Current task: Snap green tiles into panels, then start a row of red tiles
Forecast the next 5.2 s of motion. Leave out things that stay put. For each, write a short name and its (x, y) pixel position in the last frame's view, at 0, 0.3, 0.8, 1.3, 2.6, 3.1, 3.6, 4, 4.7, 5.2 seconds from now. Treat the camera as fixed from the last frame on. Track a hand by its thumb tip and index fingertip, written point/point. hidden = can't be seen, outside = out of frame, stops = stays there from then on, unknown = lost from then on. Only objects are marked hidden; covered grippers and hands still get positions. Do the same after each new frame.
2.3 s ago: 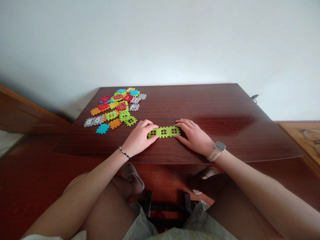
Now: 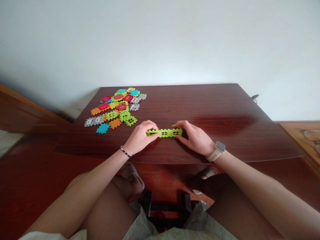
right hand: (177, 135)/(174, 128) (176, 134)/(173, 133) (177, 136)/(173, 134) (177, 137)/(172, 134) (177, 137)/(175, 136) (177, 137)/(175, 136) (177, 136)/(175, 136) (179, 134)/(178, 133) stops

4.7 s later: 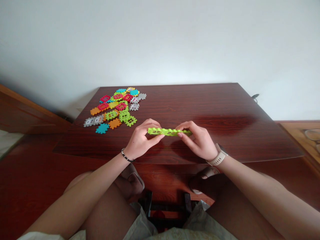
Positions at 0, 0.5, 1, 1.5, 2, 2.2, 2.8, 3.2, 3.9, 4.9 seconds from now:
strip of three green window tiles: (170, 132) (169, 133) (169, 133) (169, 133) (169, 133) (169, 134) (169, 134) (169, 134) (164, 127) (165, 127)
left hand: (164, 134)/(162, 134) (165, 135)/(163, 133) (164, 134)/(161, 135) (165, 134)/(162, 134) (165, 132)/(162, 132) (165, 132)/(162, 133) (165, 135)/(161, 130) (166, 136)/(162, 128) (159, 129)/(156, 121) (158, 132)/(161, 121)
right hand: (179, 134)/(178, 132) (177, 135)/(177, 132) (176, 136)/(175, 131) (175, 135)/(176, 132) (176, 133)/(177, 133) (176, 133)/(178, 133) (175, 136)/(176, 131) (175, 137)/(173, 127) (178, 135)/(175, 119) (179, 133)/(177, 121)

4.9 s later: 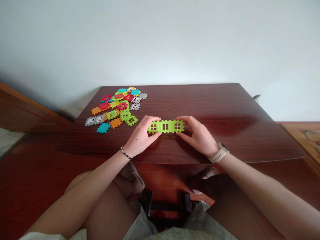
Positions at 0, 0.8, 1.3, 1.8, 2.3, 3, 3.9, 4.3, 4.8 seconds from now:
strip of three green window tiles: (166, 127) (165, 132) stops
single green window tile: (131, 121) (131, 121) (131, 121) (131, 121) (131, 121) (131, 121) (133, 120) (136, 122) (144, 122)
left hand: (158, 132)/(162, 121) (158, 134)/(163, 127) (158, 134)/(163, 127) (158, 134)/(163, 127) (158, 134)/(163, 127) (158, 134)/(162, 126) (138, 120)/(138, 113) (141, 123)/(142, 116) (147, 125)/(150, 117)
right hand: (179, 133)/(177, 121) (177, 135)/(173, 127) stops

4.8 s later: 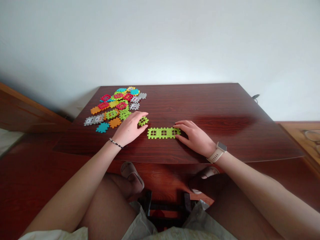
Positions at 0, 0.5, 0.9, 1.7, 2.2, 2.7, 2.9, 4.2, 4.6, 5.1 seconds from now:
single green window tile: (143, 121) (143, 121) (144, 121) (146, 121) (147, 122) (150, 122) (152, 123) stops
left hand: (146, 124)/(149, 116) (144, 125)/(145, 116) (139, 123)/(149, 114) (141, 125)/(148, 115) (146, 126)/(150, 117) (148, 126)/(153, 118) (149, 127)/(155, 120) (150, 126)/(154, 128) stops

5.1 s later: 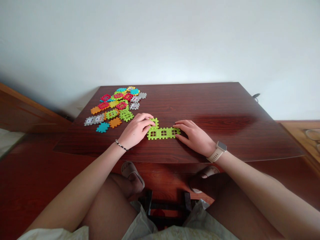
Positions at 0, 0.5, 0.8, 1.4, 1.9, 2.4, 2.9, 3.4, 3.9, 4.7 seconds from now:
strip of three green window tiles: (163, 133) (163, 133) (163, 133) (163, 133) (163, 133) (164, 134) (164, 134) (165, 132) (169, 135) (170, 136)
single green window tile: (154, 123) (153, 123) (153, 123) (152, 124) (153, 125) (154, 126) (154, 126) (156, 127) (158, 129) (157, 130)
left hand: (149, 125)/(155, 127) (149, 125)/(156, 126) (150, 125)/(156, 125) (149, 125)/(157, 120) (150, 125)/(157, 122) (154, 125)/(158, 125) (154, 124)/(158, 125) (157, 127)/(161, 126) stops
right hand: (176, 134)/(171, 128) (176, 135)/(171, 129) (176, 135)/(171, 128) (176, 134)/(171, 128) (176, 135)/(172, 128) (176, 135)/(172, 128) (176, 135)/(172, 128) (172, 139)/(165, 131) (168, 146)/(160, 142) (169, 146)/(158, 146)

